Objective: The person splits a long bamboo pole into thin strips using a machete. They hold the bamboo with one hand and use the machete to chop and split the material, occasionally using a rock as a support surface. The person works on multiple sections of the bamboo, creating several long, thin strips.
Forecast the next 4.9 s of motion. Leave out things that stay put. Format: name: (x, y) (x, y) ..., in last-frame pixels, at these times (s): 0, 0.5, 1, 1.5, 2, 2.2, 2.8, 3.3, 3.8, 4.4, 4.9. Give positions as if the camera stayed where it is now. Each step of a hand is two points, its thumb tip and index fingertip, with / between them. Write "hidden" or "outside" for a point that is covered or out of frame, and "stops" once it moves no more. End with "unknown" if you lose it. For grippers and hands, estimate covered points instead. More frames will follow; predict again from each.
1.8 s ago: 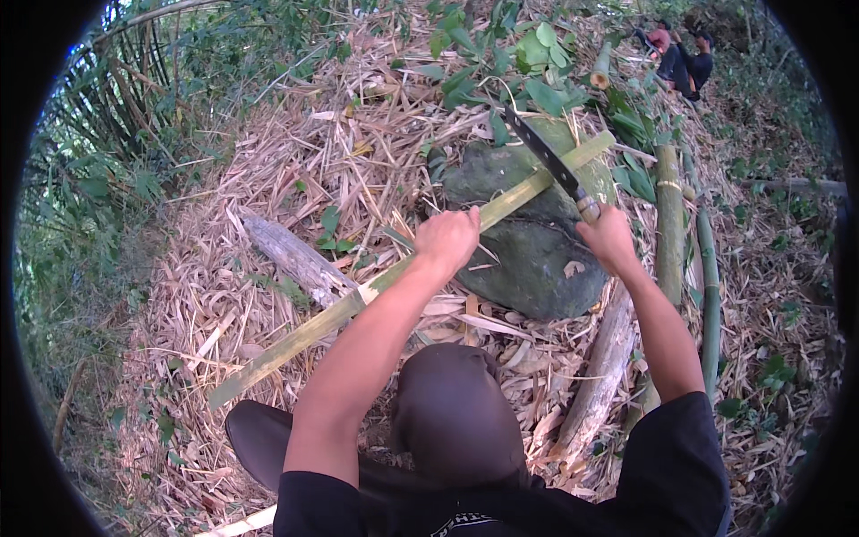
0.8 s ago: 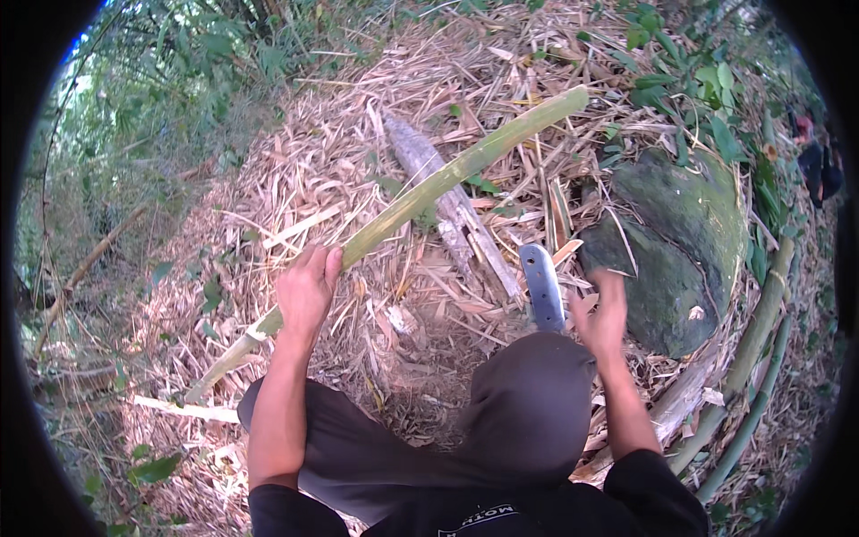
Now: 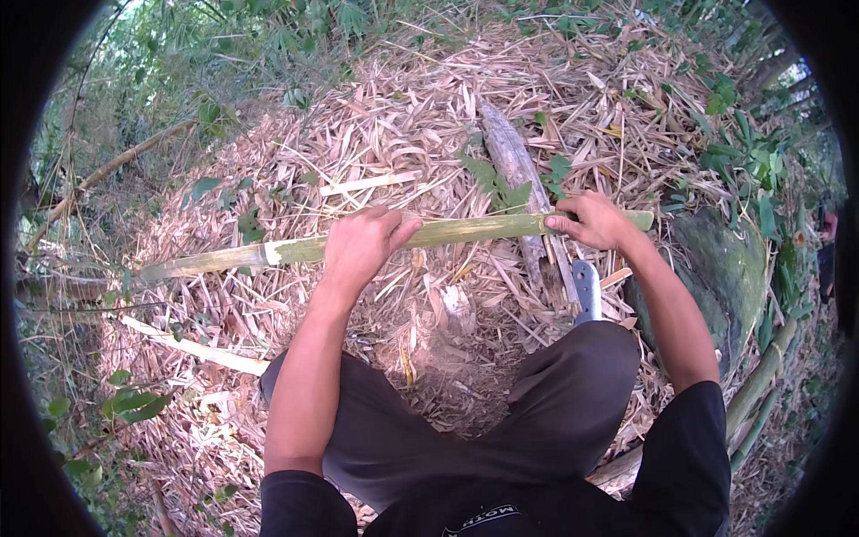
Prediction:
green-backed split bamboo strip: (389, 238) (373, 275) (480, 225) (507, 303) (471, 320) (447, 285) (401, 259) (508, 228) (679, 230) (679, 236) (673, 232)
machete with perforated blade: (588, 298) (588, 298) (588, 298) (588, 298) (593, 311) (587, 299) (588, 306) (557, 314) (680, 402) (775, 278) (747, 282)
left hand: (415, 225)/(390, 234) (437, 250)/(401, 268) (405, 232)/(363, 248) (436, 287)/(390, 309) (462, 314)/(424, 344) (459, 276)/(419, 292) (437, 237)/(402, 257) (527, 225)/(504, 217) (709, 257)/(695, 238) (709, 269)/(697, 250) (709, 271)/(696, 251)
right hand: (547, 222)/(563, 220) (515, 219)/(545, 220) (547, 213)/(573, 209) (596, 326)/(615, 300) (619, 322)/(590, 346) (599, 310)/(590, 323) (598, 316)/(619, 305) (564, 356)/(585, 347) (668, 428)/(676, 425) (772, 323)/(774, 329) (753, 323)/(754, 327)

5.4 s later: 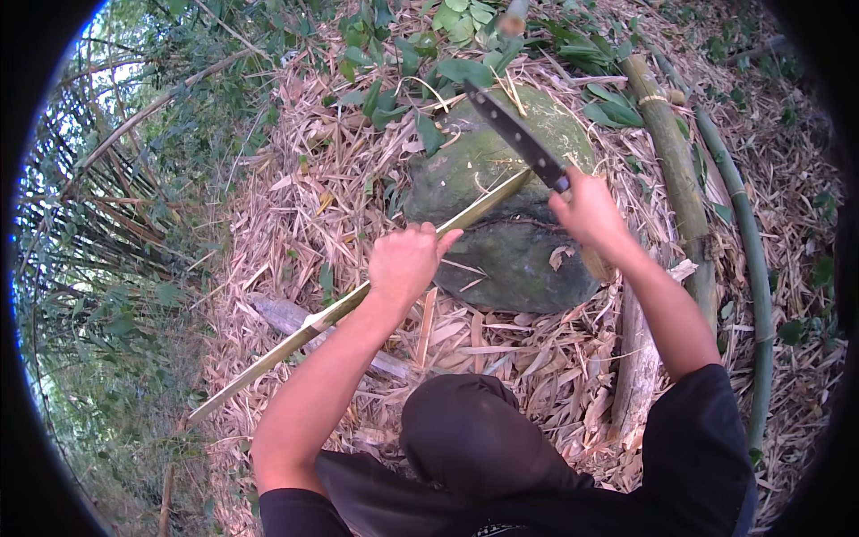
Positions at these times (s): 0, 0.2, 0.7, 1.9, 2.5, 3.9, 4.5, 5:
green-backed split bamboo strip: (360, 294) (370, 304) (373, 324) (399, 334) (389, 353) (393, 336) (408, 326) (408, 329)
machete with perforated blade: (534, 156) (533, 149) (526, 154) (527, 153) (511, 104) (535, 143) (516, 153) (507, 160)
left hand: (459, 234)/(420, 244) (462, 235)/(426, 249) (479, 235)/(443, 250) (475, 263)/(454, 258) (475, 247)/(460, 254) (469, 235)/(454, 245) (468, 242)/(464, 259) (462, 266)/(446, 235)
right hand: (556, 196)/(565, 187) (559, 189)/(568, 181) (564, 194)/(574, 180) (553, 196)/(563, 188) (553, 159)/(563, 143) (561, 186)/(569, 179) (552, 194)/(559, 179) (548, 197)/(555, 183)

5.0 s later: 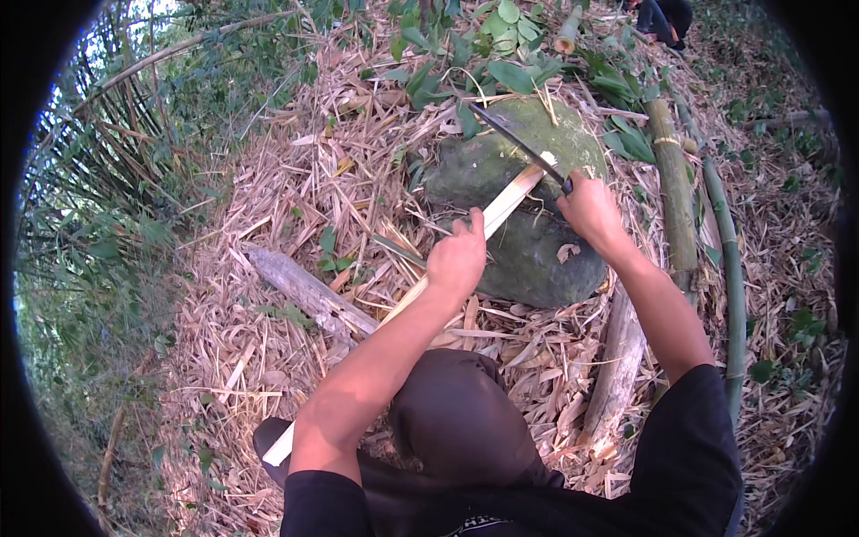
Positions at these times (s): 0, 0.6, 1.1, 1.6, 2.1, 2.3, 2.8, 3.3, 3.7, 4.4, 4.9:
green-backed split bamboo strip: (412, 295) (423, 308) (394, 299) (376, 280) (365, 262) (373, 271) (372, 268) (380, 273) (384, 288) (396, 284) (386, 282)
machete with perforated blade: (537, 158) (537, 156) (546, 148) (569, 97) (550, 156) (539, 122) (551, 155) (541, 162) (565, 159) (557, 167) (608, 85)
left hand: (477, 245)/(468, 213) (491, 222)/(491, 237) (491, 216)/(470, 238) (483, 201)/(463, 226) (471, 191)/(447, 226) (467, 202)/(448, 232) (472, 196)/(453, 224) (477, 203)/(455, 232) (485, 226)/(459, 228) (488, 232)/(460, 217) (460, 223)/(453, 223)
right hand: (567, 198)/(575, 188) (567, 192)/(575, 179) (570, 191)/(581, 176) (574, 156)/(586, 149) (579, 191)/(587, 185) (570, 170)/(579, 168) (569, 198)/(575, 193) (570, 204)/(580, 193) (571, 206)/(573, 204) (576, 210)/(588, 194) (595, 136)/(607, 128)

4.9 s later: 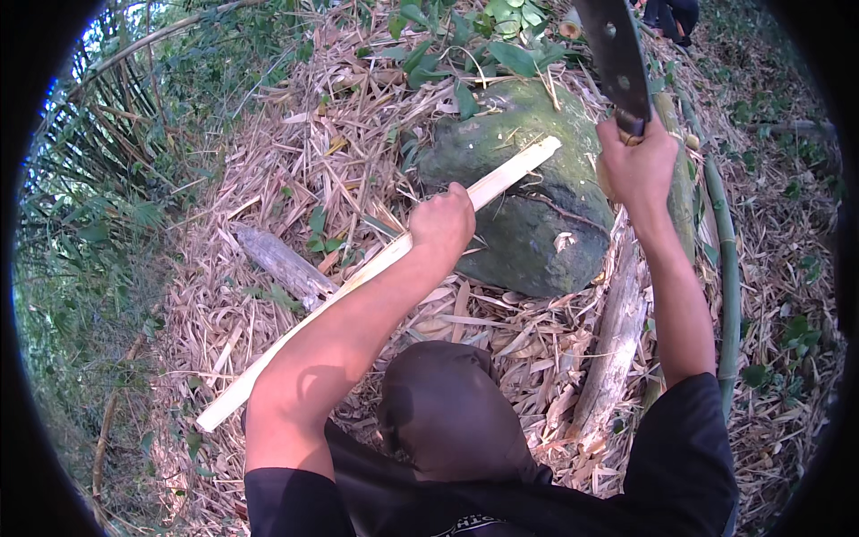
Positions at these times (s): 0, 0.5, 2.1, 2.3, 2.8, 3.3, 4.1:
machete with perforated blade: (621, 70) (558, 146) (580, 104) (554, 142) stops
left hand: (458, 204)/(450, 204) (452, 205)/(446, 204) (468, 224)/(449, 227) (472, 220)/(454, 223) (469, 198)/(451, 204) (470, 199)/(449, 203) (460, 204)/(443, 205)
right hand: (604, 121)/(617, 114) (582, 187)/(589, 181) (587, 168)/(596, 159) (568, 185)/(579, 178) (574, 175)/(581, 175) (567, 185)/(571, 183) (563, 182)/(574, 178)

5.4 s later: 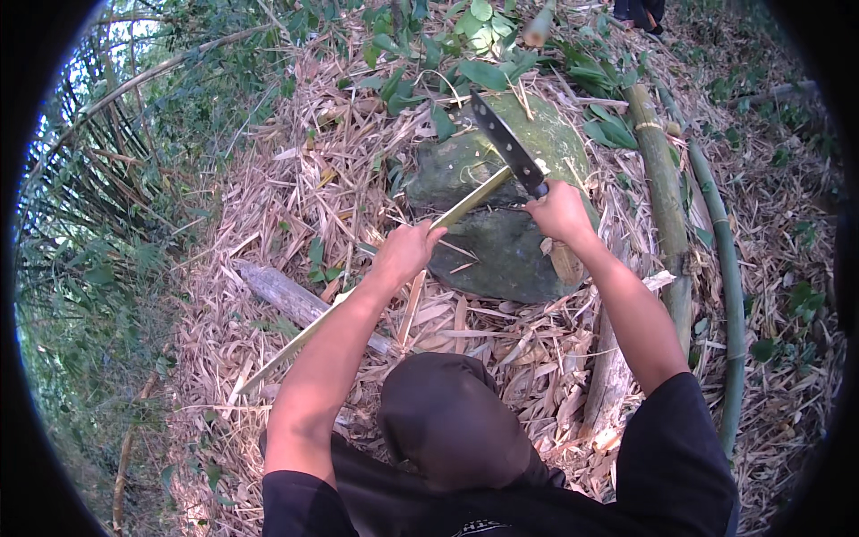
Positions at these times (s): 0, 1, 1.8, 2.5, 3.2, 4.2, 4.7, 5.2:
green-backed split bamboo strip: (365, 283) (271, 291) outside outside outside outside hidden hidden
machete with perforated blade: (521, 161) (457, 169) (228, 442) outside outside hidden outside outside
left hand: (442, 228)/(426, 235) (260, 250)/(276, 282) outside outside unknown
right hand: (534, 206)/(544, 196) (472, 222)/(473, 223) (269, 437)/(265, 426) outside outside outside outside outside

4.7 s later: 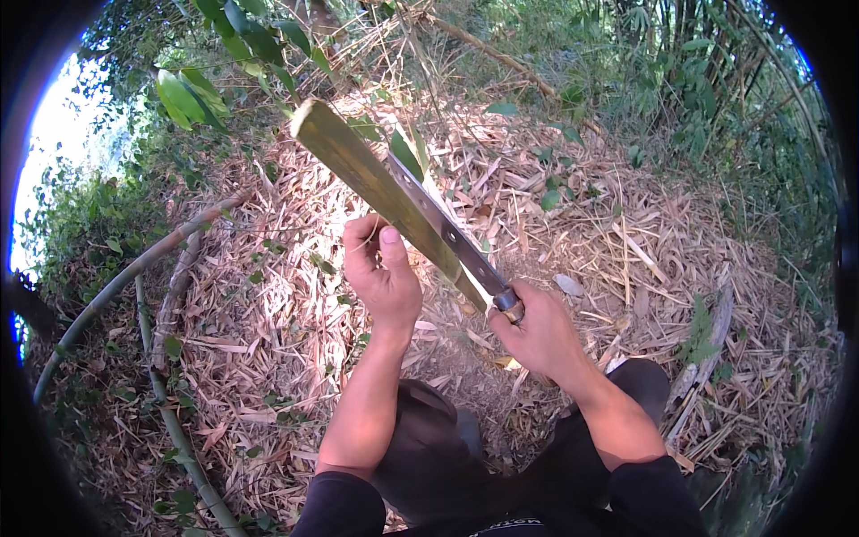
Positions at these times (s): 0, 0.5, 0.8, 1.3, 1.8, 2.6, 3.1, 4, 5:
green-backed split bamboo strip: (416, 228) (371, 283) (378, 312) (397, 326) (397, 340) (381, 307) (389, 315) hidden hidden
machete with perforated blade: (463, 248) (449, 290) (434, 313) (448, 319) (426, 330) (460, 311) (442, 323) hidden (714, 261)
pale split bamboo strip: (436, 197) (436, 197) (436, 197) (436, 197) (436, 197) (436, 197) (436, 197) (436, 197) (456, 224)
left hand: (386, 228)/(385, 219) (266, 274)/(297, 259) (269, 322)/(312, 304) (273, 347)/(309, 330) (243, 376)/(295, 340) (235, 276)/(279, 285) (210, 296)/(259, 291) (586, 280)/(574, 282) (484, 294)/(476, 299)
right hand: (499, 313)/(512, 305) (485, 342)/(496, 331) (471, 357)/(484, 345) (467, 360)/(478, 349) (461, 374)/(472, 361) (465, 354)/(473, 357) (466, 354)/(476, 349) (823, 354)/(817, 351) (705, 293)/(699, 286)

